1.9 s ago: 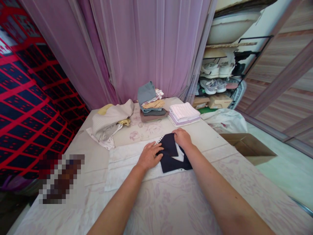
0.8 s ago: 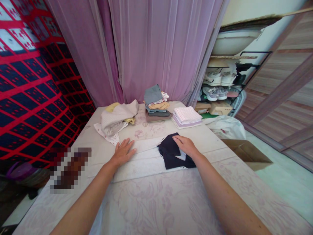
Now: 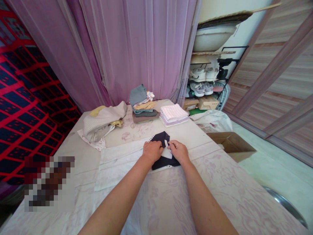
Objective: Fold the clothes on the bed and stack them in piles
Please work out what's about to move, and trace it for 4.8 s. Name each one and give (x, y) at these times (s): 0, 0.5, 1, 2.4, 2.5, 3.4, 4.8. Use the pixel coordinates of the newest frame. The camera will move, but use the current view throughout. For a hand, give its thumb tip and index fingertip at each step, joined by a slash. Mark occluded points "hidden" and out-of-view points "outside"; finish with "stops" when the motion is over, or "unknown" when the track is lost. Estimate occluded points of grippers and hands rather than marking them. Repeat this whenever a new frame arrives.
white T-shirt with navy sleeves and collar: (144, 160) (144, 158) (145, 159) (143, 159) (142, 159) (142, 159) (139, 157)
left hand: (162, 147)/(162, 148) (149, 133)/(149, 136) (150, 146)/(148, 133) (150, 148)/(150, 147) (147, 150)/(146, 143) (122, 164)/(119, 153) (105, 165)/(105, 166)
right hand: (170, 143)/(167, 144) (164, 139)/(161, 133) (162, 136)/(160, 138) (153, 144)/(149, 140) (151, 146)/(148, 141) (146, 150)/(146, 142) unknown

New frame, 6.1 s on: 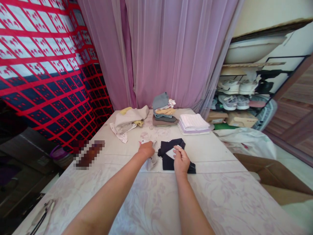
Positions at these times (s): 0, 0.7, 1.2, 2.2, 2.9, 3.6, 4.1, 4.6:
white T-shirt with navy sleeves and collar: (164, 155) (164, 158) (164, 157) (154, 155) (165, 159) (162, 133) (156, 155) (158, 156)
left hand: (152, 151)/(153, 146) (141, 142)/(142, 139) (146, 142)/(142, 144) (140, 136)/(139, 138) (168, 141)/(167, 140) (146, 130)/(145, 128) (139, 150)/(145, 151) (157, 152)/(157, 143)
right hand: (178, 150)/(174, 146) (165, 153)/(161, 149) (137, 176)/(140, 161) (143, 162)/(138, 158) (181, 165)/(181, 164) (180, 139)/(177, 135) (177, 158)/(170, 154) (160, 151)/(161, 143)

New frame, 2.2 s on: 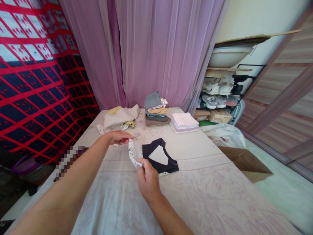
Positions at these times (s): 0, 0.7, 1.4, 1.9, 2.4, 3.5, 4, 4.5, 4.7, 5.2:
white T-shirt with navy sleeves and collar: (151, 157) (162, 158) (158, 133) (152, 156) (153, 156) (152, 157) (151, 142) (153, 148) stops
left hand: (134, 138)/(133, 140) (163, 141)/(161, 140) (142, 131)/(140, 129) (134, 153)/(140, 153) (153, 153)/(151, 144) (120, 142)/(123, 140) (119, 143)/(122, 140) (134, 147)/(134, 144) (142, 152)/(140, 146) (144, 147)/(144, 142)
right hand: (141, 167)/(136, 163) (178, 164)/(177, 163) (177, 139)/(173, 134) (173, 157)/(166, 154) (155, 151)/(155, 144) (148, 149)/(146, 146) (150, 131)/(149, 127) (174, 149)/(173, 153) (172, 142)/(171, 144) (165, 139)/(164, 140)

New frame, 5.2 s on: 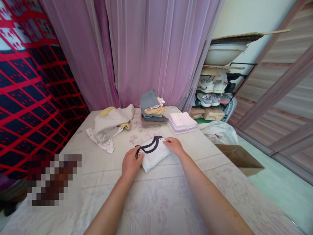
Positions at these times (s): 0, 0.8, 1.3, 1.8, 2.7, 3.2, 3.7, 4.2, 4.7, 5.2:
white T-shirt with navy sleeves and collar: (154, 153) (154, 155) (155, 163) stops
left hand: (142, 153)/(141, 146) (139, 155)/(136, 145) (137, 163)/(135, 159) (138, 162)/(137, 154) (154, 169)/(147, 153) (122, 155)/(123, 148) (119, 154)/(121, 151) (125, 156)/(127, 153) (138, 163)/(136, 163) (133, 162)/(134, 160)
right hand: (164, 141)/(163, 143) (164, 152)/(168, 155) (168, 153)/(168, 152) (170, 153)/(169, 147) (160, 156)/(161, 147) (155, 160)/(155, 151) (140, 168)/(140, 159) (138, 163)/(140, 163) (142, 161)/(144, 163) (138, 162)/(142, 165)

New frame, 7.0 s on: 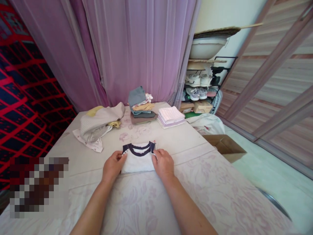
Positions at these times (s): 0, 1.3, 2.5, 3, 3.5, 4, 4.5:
white T-shirt with navy sleeves and collar: (139, 159) (144, 158) (144, 158) (143, 158) (143, 158) (144, 158) (144, 153)
left hand: (125, 154)/(124, 155) (143, 159)/(137, 148) (140, 158)/(139, 148) (122, 156)/(120, 152) (131, 156)/(126, 156) (137, 150)/(133, 151) (141, 146)/(138, 143)
right hand: (154, 156)/(153, 153) (158, 146)/(158, 144) (147, 154)/(148, 145) (160, 153)/(157, 148) (168, 150)/(164, 147) (172, 145)/(168, 144) (174, 144)/(169, 144)

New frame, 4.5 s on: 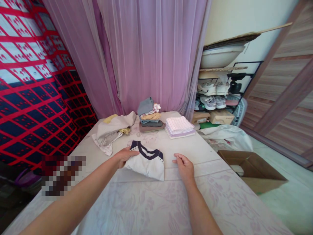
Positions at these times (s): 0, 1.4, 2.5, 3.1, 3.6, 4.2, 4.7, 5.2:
white T-shirt with navy sleeves and collar: (146, 161) (180, 121) (179, 123) stops
light beige pants: (114, 125) (114, 125) (114, 125) (114, 125) (114, 125) (114, 125) (139, 147) (150, 157)
left hand: (143, 153)/(141, 150) (173, 119)/(169, 114) (132, 165)/(134, 157) (106, 142)/(106, 137) (122, 165)/(124, 157) (123, 167)/(123, 156) (125, 170)/(128, 159) (138, 181)/(139, 184)
right hand: (178, 156)/(174, 155) (175, 157)/(170, 155) (175, 158)/(172, 157) (173, 160)/(171, 158) (168, 163)/(167, 160) (164, 158)/(166, 155) (139, 161)/(140, 163) (188, 161)/(182, 158)

